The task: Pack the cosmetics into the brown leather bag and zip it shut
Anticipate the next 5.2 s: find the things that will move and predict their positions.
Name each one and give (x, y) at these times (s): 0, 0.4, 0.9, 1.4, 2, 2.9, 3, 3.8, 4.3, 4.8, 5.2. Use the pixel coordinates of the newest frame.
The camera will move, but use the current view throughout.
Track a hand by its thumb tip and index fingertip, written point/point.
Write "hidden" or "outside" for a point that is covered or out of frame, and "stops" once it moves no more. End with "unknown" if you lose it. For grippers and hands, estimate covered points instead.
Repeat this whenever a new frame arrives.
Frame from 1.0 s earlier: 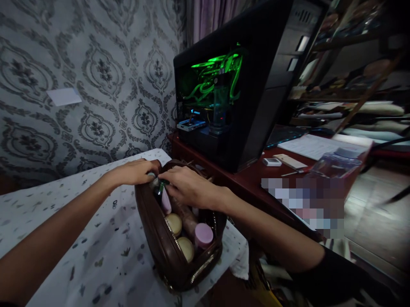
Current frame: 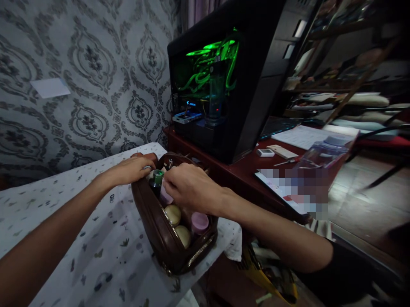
pink cosmetic tube: (166, 194) (173, 186) (169, 188) (167, 189) (170, 186) (169, 190) (169, 189) (171, 190) (173, 190) (170, 192) (173, 190)
left hand: (150, 169)/(155, 172) (150, 169)/(156, 171) (149, 169)/(157, 171) (150, 169)/(157, 171) (155, 176)/(145, 187) (150, 178)/(154, 188) (149, 179)/(152, 188) (149, 173)/(157, 181) (132, 164)/(141, 159) (139, 170)/(146, 162) (147, 176)/(152, 164)
right hand: (167, 183)/(172, 193) (173, 172)/(187, 182) (169, 178)/(183, 187) (168, 177)/(180, 186) (173, 173)/(186, 182) (176, 176)/(181, 185) (175, 176)/(181, 185) (179, 176)/(171, 181) (182, 167)/(175, 162) (173, 179)/(166, 167) (185, 202)/(187, 176)

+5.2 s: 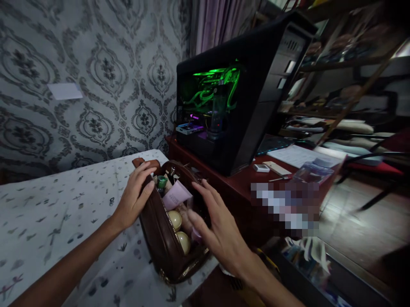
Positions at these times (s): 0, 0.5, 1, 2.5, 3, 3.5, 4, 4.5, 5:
brown leather bag: (174, 223) (171, 223) (171, 220) (169, 227) (168, 226) (170, 224) (167, 226) (168, 223) (166, 227)
left hand: (153, 181)/(157, 170) (174, 176)/(177, 172) (181, 181)/(181, 177) (172, 169)/(176, 171) (136, 158)/(148, 157) (139, 167)/(147, 162) (142, 168)/(150, 164) (145, 160)/(150, 167) unknown
right hand: (188, 208)/(190, 184) (178, 203)/(180, 182) (175, 203)/(180, 182) (164, 195)/(174, 174) (156, 191)/(169, 171) (153, 201)/(163, 178) (153, 225)/(163, 191) (155, 221)/(161, 196) (154, 223)/(161, 196)

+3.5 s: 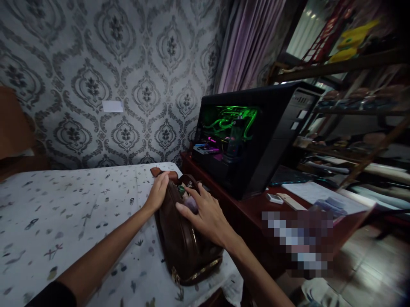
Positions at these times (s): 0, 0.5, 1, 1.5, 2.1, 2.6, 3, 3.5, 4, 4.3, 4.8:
right hand: (176, 204)/(184, 188) (174, 225)/(184, 199) (176, 222)/(182, 203) (175, 223)/(182, 203) (174, 223)/(182, 203) (175, 223)/(182, 203) (175, 223)/(182, 203) (175, 221)/(185, 201) (176, 220)/(186, 197) (176, 225)/(188, 201) (212, 254)/(226, 213)

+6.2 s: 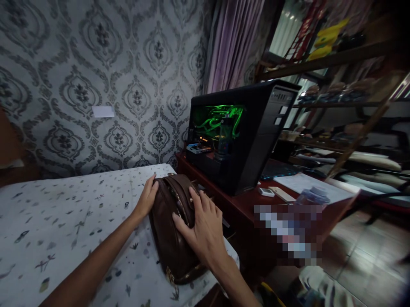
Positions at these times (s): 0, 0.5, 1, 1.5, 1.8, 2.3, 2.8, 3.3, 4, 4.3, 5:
left hand: (156, 181)/(157, 174) (154, 180)/(159, 175) (158, 189)/(170, 187) (165, 184)/(166, 183) (168, 176)/(176, 173) (178, 175)/(183, 178) (175, 172)/(181, 174) (162, 174)/(165, 172) (157, 184)/(166, 183) (159, 184)/(164, 186) (162, 182)/(165, 184)
right hand: (177, 213)/(189, 189) (175, 212)/(185, 194) (174, 211)/(184, 190) (169, 208)/(179, 185) (168, 205)/(178, 183) (166, 205)/(178, 184) (167, 203)/(178, 181) (168, 202)/(179, 181) (173, 197)/(174, 180) (174, 196)/(172, 182) (168, 199)/(171, 184)

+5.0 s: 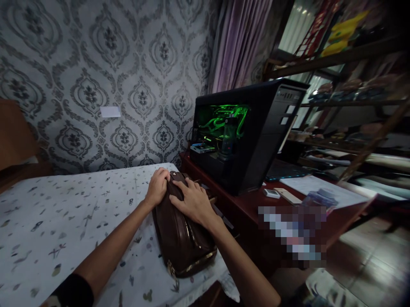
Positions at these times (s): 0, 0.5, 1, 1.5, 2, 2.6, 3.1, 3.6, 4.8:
left hand: (165, 180)/(168, 182) (166, 180)/(169, 182) (165, 180)/(169, 181) (162, 177)/(167, 173) (161, 177)/(164, 174) (161, 177)/(165, 178) (161, 177)/(164, 178) (151, 172)/(153, 171) (166, 170)/(163, 169)
right hand: (171, 196)/(174, 182) (169, 192)/(171, 178) (167, 191)/(170, 177) (166, 189)/(169, 174) (163, 187)/(167, 172) (167, 184)/(168, 178) (164, 185)/(168, 175) stops

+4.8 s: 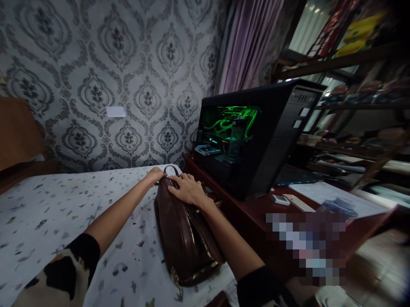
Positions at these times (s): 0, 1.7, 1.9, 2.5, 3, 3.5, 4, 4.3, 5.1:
left hand: (170, 171)/(167, 171) (185, 164)/(183, 163) (181, 166)/(179, 165) (171, 173)/(167, 170) (173, 170)/(170, 171) (185, 168)/(182, 166) (186, 167)/(184, 166) (186, 171)/(183, 175) (173, 172)/(169, 178)
right hand: (168, 186)/(169, 178) (169, 188)/(171, 178) (168, 188)/(171, 179) (171, 197)/(175, 183) (171, 196)/(175, 182) (175, 200)/(183, 186) (176, 199)/(182, 185) (175, 199)/(182, 185) (179, 202)/(182, 188)

